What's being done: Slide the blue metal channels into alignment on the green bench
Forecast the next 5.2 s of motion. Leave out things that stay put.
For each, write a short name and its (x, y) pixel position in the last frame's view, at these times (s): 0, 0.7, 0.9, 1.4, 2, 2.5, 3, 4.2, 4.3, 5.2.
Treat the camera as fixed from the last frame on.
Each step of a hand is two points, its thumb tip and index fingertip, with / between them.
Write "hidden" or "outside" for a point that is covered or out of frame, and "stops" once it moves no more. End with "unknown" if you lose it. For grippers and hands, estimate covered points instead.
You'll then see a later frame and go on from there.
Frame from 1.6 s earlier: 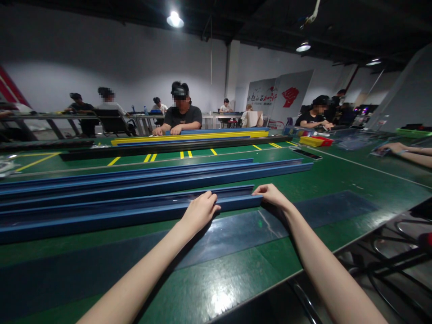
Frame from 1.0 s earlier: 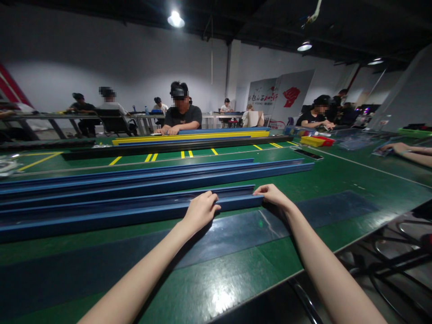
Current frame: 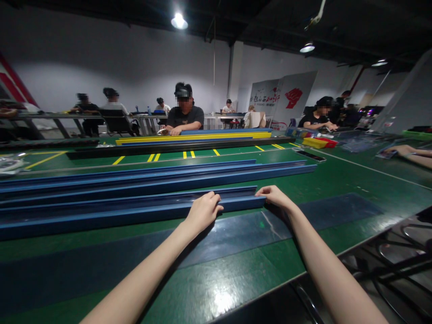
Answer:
long blue metal channel: (130, 213) (131, 212) (131, 212) (125, 212) (119, 212) (110, 213) (102, 213) (95, 216) stops
left hand: (221, 207)/(220, 204) (222, 207)/(218, 206) (222, 207)/(218, 206) (222, 207)/(218, 206) (202, 210)/(196, 207) stops
right hand: (258, 197)/(257, 198) (255, 196)/(257, 198) (255, 196)/(257, 198) (252, 186)/(254, 195) (231, 205)/(236, 202) (231, 205)/(236, 203) (213, 203)/(221, 203) (223, 191)/(227, 199) (222, 192)/(228, 200) (227, 189)/(232, 198)

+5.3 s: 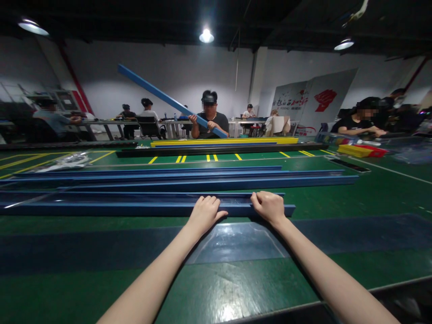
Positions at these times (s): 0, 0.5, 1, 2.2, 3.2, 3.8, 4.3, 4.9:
long blue metal channel: (140, 205) (143, 202) (146, 203) (147, 203) (150, 204) (151, 203) (158, 203) (159, 204)
right hand: (253, 193)/(258, 203) (261, 191)/(265, 202) (265, 191)/(269, 202) (264, 191)/(268, 202) (237, 207)/(242, 205) (240, 205)/(246, 206) (259, 205)/(265, 207) (248, 208)/(254, 206)

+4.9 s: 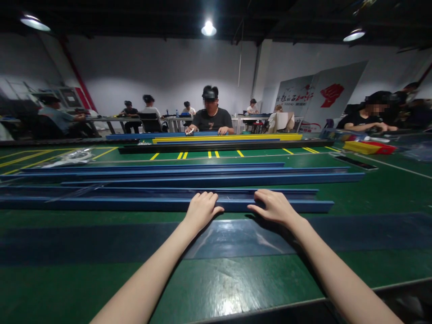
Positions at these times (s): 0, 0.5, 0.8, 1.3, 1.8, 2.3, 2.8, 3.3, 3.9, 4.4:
right hand: (250, 205)/(256, 203) (246, 203)/(252, 204) (257, 202)/(264, 205) (256, 203)/(257, 204) (252, 206)/(247, 198) (248, 206)/(245, 198) (249, 205)/(244, 197) (248, 205)/(243, 196) (248, 204)/(250, 204) (246, 203)/(250, 204)

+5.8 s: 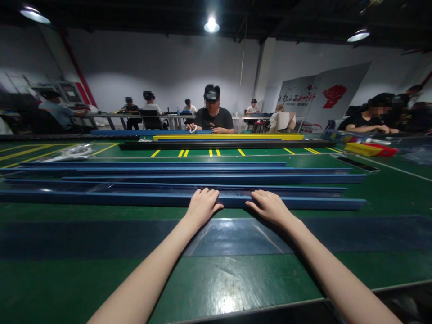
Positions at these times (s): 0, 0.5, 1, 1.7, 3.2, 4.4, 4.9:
long blue metal channel: (180, 196) (180, 196) (180, 196) (180, 195) (185, 196) (191, 195) (192, 196)

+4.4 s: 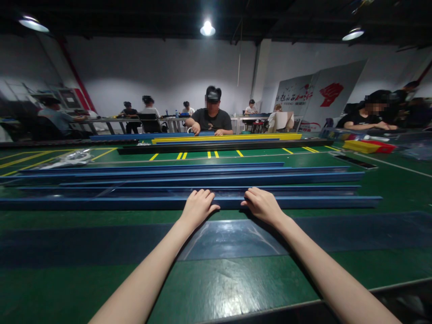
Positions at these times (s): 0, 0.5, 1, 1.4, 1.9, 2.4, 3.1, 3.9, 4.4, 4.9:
long blue metal channel: (189, 198) (189, 198) (199, 198) stops
right hand: (242, 200)/(248, 202) (242, 201)/(248, 202) (254, 199)/(260, 203) (254, 200)/(259, 204) (253, 201)/(257, 202) (249, 204)/(246, 198) stops

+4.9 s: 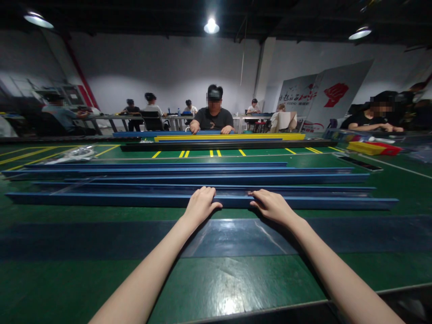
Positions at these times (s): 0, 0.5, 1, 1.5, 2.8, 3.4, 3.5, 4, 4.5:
long blue metal channel: (202, 196) (204, 197) (204, 197) (217, 197) (237, 198) stops
right hand: (253, 202)/(249, 197) (246, 202)/(246, 200) (245, 199)/(246, 202) (259, 199)/(260, 202) (258, 199)/(264, 202) (258, 201)/(262, 202) (256, 202)/(257, 201) (252, 202)/(256, 204) (252, 203)/(253, 203)

